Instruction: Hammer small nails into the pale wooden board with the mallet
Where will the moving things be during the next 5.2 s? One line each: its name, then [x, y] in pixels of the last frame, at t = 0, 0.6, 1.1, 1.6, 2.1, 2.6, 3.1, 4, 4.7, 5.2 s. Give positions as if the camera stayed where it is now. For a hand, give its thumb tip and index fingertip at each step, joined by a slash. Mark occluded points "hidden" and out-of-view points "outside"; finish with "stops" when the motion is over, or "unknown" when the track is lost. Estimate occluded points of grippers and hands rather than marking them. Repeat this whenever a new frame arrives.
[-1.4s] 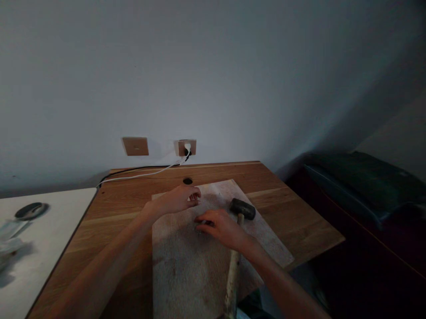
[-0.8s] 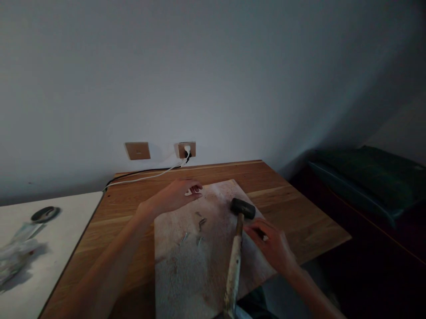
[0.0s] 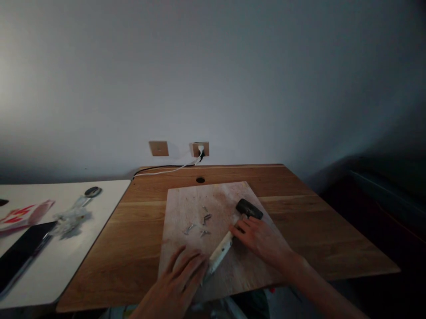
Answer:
black-headed mallet with pale handle: [229, 237] [234, 234] [234, 234] [234, 234] [234, 234] [234, 234] [234, 234] [272, 247] [285, 255] [283, 253]
pale wooden board: [214, 232] [214, 234] [192, 228] [158, 226] [174, 224] [226, 233] [226, 230] stops
pile of small nails: [201, 225] [201, 225] [201, 225] [201, 225] [201, 225] [201, 225] [201, 225] hidden [235, 220] [227, 219]
left hand: [204, 307]/[211, 267] [182, 289]/[196, 272] [149, 288]/[157, 257] [81, 268]/[98, 251] [105, 262]/[120, 242] [178, 242]/[180, 234] [197, 233]/[209, 221] [215, 251]/[221, 221] [243, 231]/[250, 216] [199, 235]/[208, 233]
right hand: [242, 230]/[230, 229] [263, 237]/[257, 226] [247, 238]/[242, 222] [217, 239]/[215, 220] [226, 235]/[223, 223] [292, 243]/[291, 233] [244, 249]/[236, 229] [269, 253]/[262, 257] [283, 264]/[275, 241] [281, 261]/[288, 232]

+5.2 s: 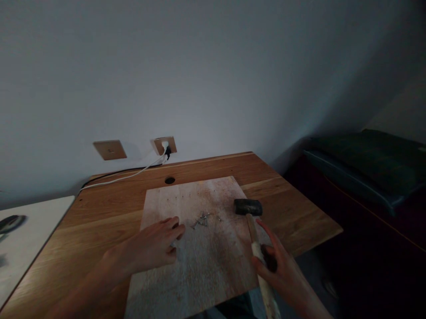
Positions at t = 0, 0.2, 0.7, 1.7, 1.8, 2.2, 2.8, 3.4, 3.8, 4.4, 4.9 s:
black-headed mallet with pale handle: [256, 245] [256, 245] [255, 242] [251, 210] [252, 211] [251, 210] [252, 210] [251, 210] [251, 209] [246, 207] [244, 206]
small nail: hidden hidden [214, 190] [218, 187] [222, 187] [220, 178] [223, 186] stops
left hand: [168, 248]/[179, 243] [168, 245]/[185, 240] [209, 194]/[215, 193] [215, 195]/[218, 191] [219, 194]/[222, 191] [218, 184]/[224, 180] [221, 189]/[225, 187] stops
right hand: [254, 254]/[259, 221] [255, 254]/[260, 221] [257, 252]/[258, 222] [247, 210]/[243, 195] [247, 210]/[244, 195] [247, 210]/[244, 195] [246, 210]/[244, 196] [247, 210]/[245, 196] [245, 207]/[244, 195] [241, 206]/[238, 192] [239, 207]/[237, 192]

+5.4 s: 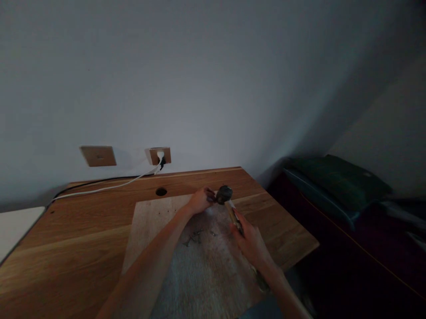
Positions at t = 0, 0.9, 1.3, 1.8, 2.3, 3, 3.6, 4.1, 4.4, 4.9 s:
black-headed mallet with pale handle: [237, 223] [237, 226] [237, 225] [239, 225] [236, 222] [229, 226] [228, 228] [235, 242] stops
small nail: hidden hidden [210, 196] [206, 202] [207, 198] [205, 202] [205, 203] hidden hidden hidden
left hand: [214, 203]/[216, 202] [213, 239]/[216, 237] [209, 203]/[215, 202] [207, 204]/[209, 203] [207, 203]/[210, 198] [204, 204]/[210, 197] [204, 206]/[209, 196] [195, 229]/[201, 232] [195, 225]/[204, 224] [195, 206]/[201, 203]
right hand: [233, 223]/[232, 208] [235, 223]/[233, 208] [234, 222]/[233, 209] [235, 222]/[233, 209] [232, 220]/[230, 205] [225, 224]/[222, 207] [224, 226]/[221, 209] [231, 245]/[228, 223] stops

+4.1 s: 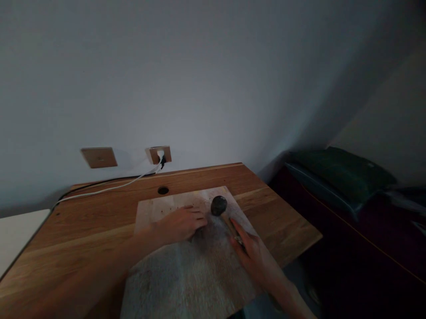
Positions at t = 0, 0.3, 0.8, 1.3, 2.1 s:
black-headed mallet with pale handle: [237, 237] [238, 236] [238, 237] [239, 238] [223, 222]
left hand: [197, 226]/[203, 228] [197, 222]/[206, 220] [196, 203]/[202, 200] [196, 204]/[203, 201] [199, 204]/[203, 193]
right hand: [233, 239]/[230, 219] [233, 238]/[231, 218] [234, 238]/[230, 218] [234, 238]/[231, 218] [220, 221]/[216, 204]

